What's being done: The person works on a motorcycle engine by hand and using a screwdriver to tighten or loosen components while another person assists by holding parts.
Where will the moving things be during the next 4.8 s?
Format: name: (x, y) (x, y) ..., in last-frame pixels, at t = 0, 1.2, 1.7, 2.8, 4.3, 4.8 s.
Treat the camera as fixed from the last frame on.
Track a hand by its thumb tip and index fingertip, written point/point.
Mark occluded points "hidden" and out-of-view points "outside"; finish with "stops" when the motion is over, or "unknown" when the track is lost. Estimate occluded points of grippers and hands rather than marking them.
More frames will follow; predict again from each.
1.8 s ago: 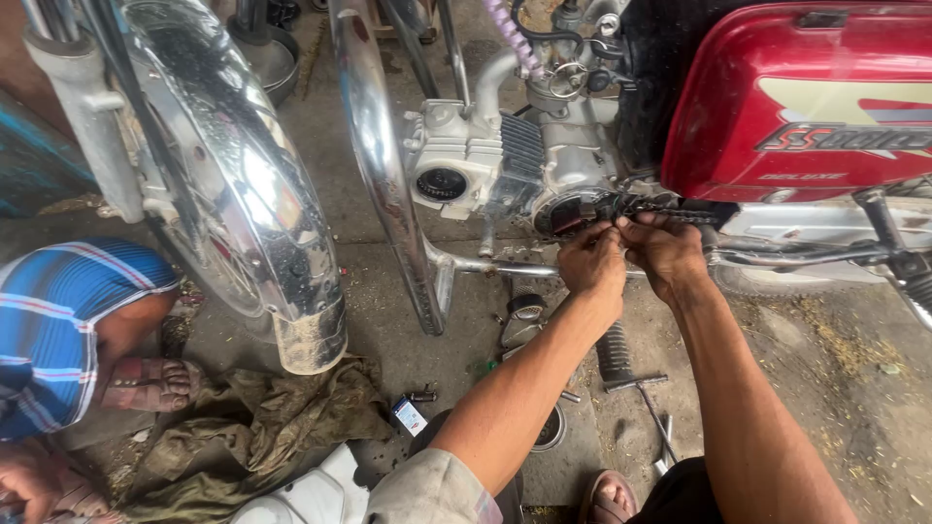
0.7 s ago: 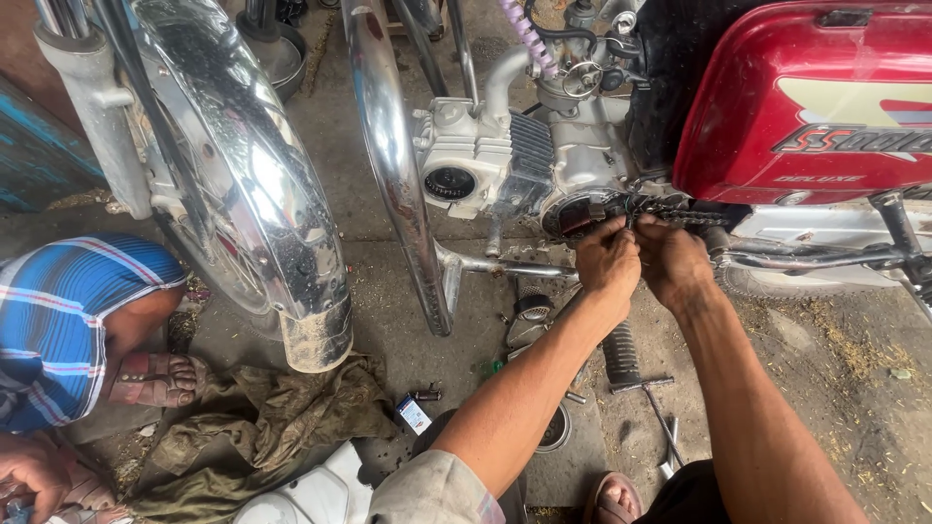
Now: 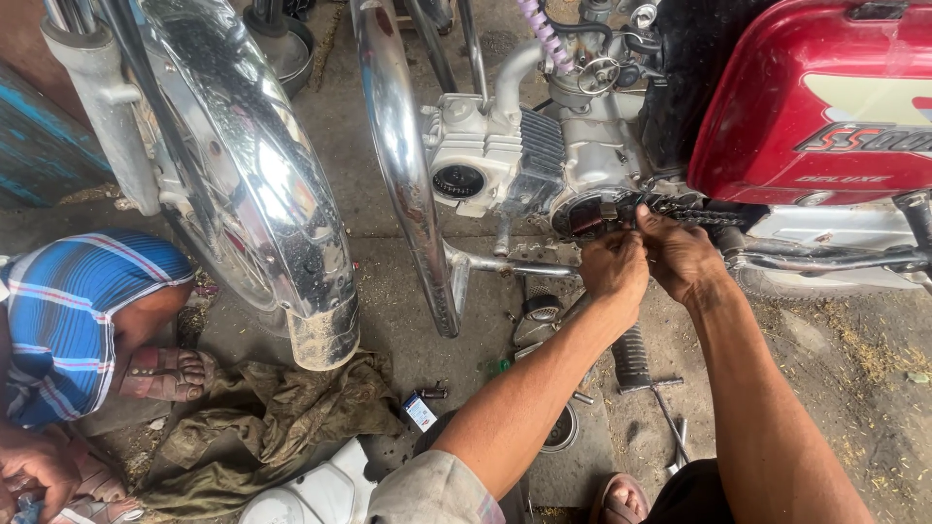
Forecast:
left hand: (637, 232)/(640, 241) (635, 236)/(633, 241) (636, 240)/(636, 247) (602, 253)/(606, 249) (604, 253)/(612, 248) (606, 241)/(607, 237)
right hand: (645, 209)/(636, 214) (656, 205)/(632, 222) (635, 213)/(632, 214) (649, 264)/(651, 240) (648, 228)/(657, 232) (638, 227)/(661, 218)

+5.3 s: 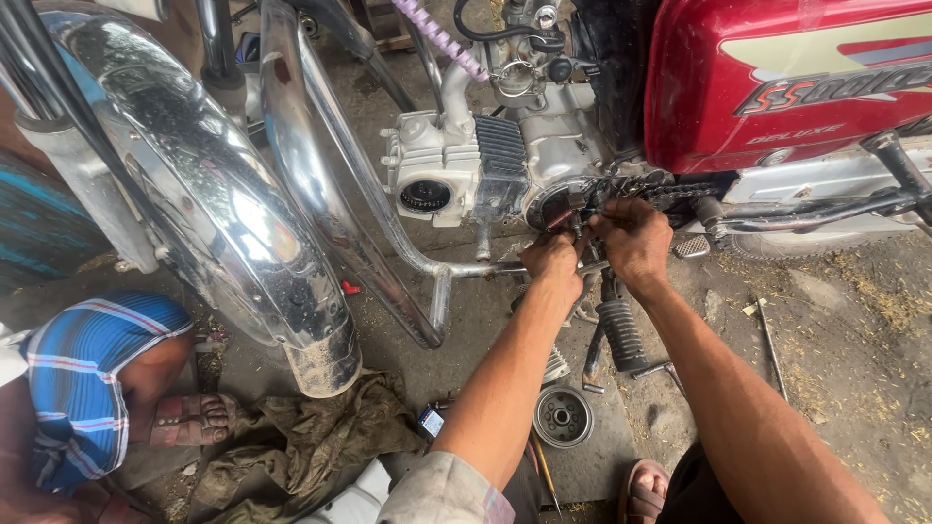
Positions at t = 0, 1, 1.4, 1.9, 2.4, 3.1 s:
right hand: (597, 220)/(607, 211) (600, 179)/(583, 163) (577, 144)/(569, 152) (614, 242)/(606, 237) (582, 245)/(594, 239) (576, 244)/(592, 239)

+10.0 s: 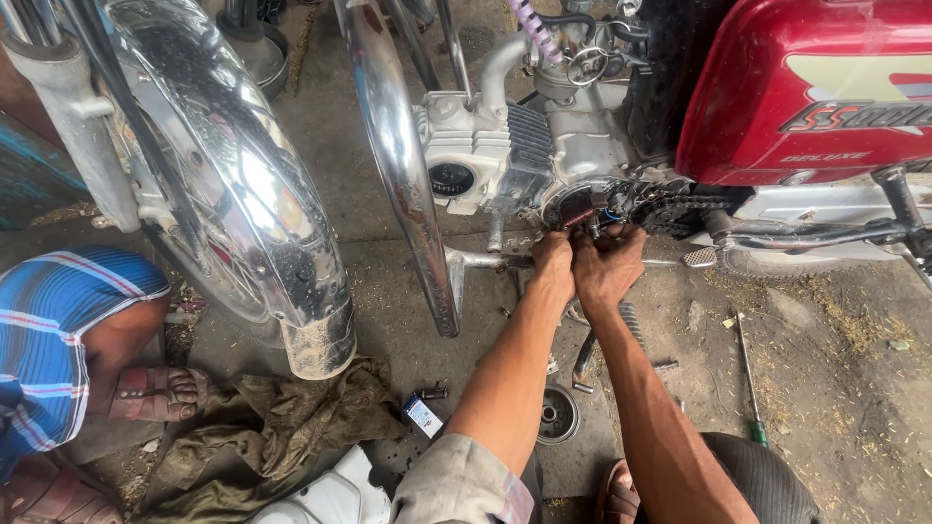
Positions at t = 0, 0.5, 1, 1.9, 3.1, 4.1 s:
right hand: (589, 237)/(615, 230) (586, 235)/(614, 230) (611, 238)/(635, 222) (625, 213)/(624, 209) (617, 214)/(628, 205) unknown

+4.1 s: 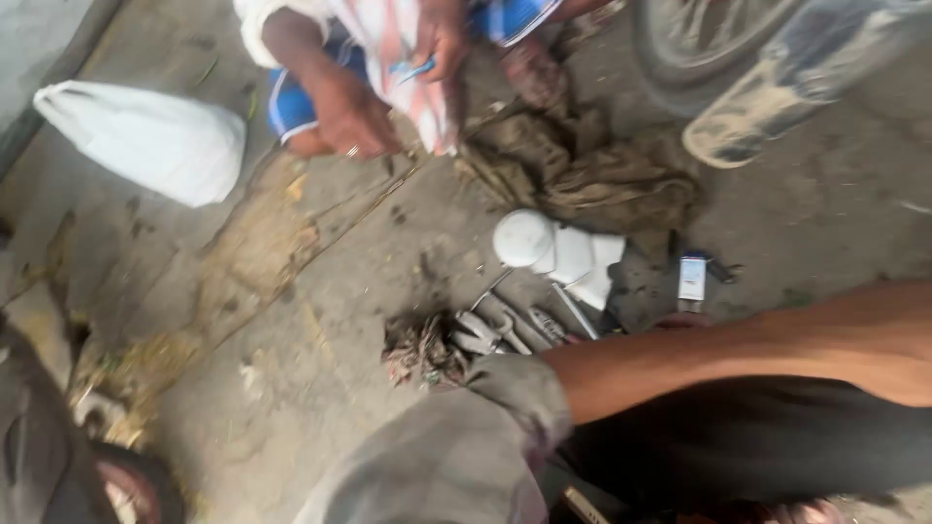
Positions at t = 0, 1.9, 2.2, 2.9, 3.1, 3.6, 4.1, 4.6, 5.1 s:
small metal screw: hidden (473, 283) (475, 280) (686, 333) (809, 364) outside outside outside outside
left hand: (931, 362)/outside (480, 286)/(476, 279) (479, 283)/(476, 280) (694, 303)/(695, 294) (848, 288)/(865, 271) outside outside outside outside

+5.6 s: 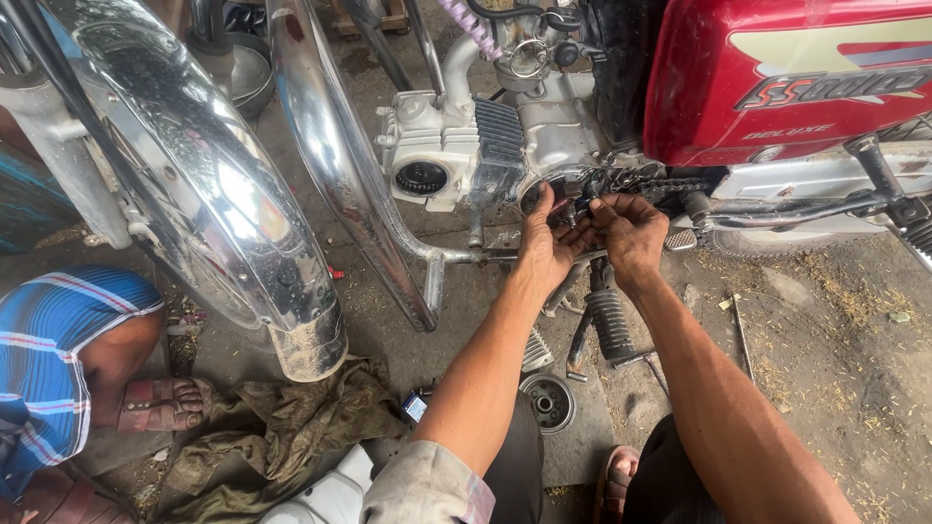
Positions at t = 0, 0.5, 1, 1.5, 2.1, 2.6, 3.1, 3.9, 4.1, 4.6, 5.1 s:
green-handled screwdriver with yellow shaft: (448, 411) (448, 411) (448, 411) (448, 411) (448, 411) (448, 411) (448, 411) (521, 350) (546, 340) (630, 309) (634, 303)
left hand: (545, 185)/(561, 200) (545, 185)/(563, 196) (544, 185)/(564, 197) (544, 186)/(565, 199) (544, 195)/(567, 212) (490, 468)/(493, 450) outside (536, 363)/(512, 355) (560, 367)/(538, 360) (639, 318)/(661, 295) (653, 303)/(622, 246)
right hand: (595, 202)/(598, 202) (600, 198)/(601, 200) (602, 205)/(602, 200) (600, 208)/(604, 203) (603, 209)/(604, 210) (542, 306)/(538, 298) (479, 408)/(479, 402) (509, 425)/(508, 414) (527, 391)/(526, 375) (704, 374)/(658, 389) (668, 375)/(688, 343)

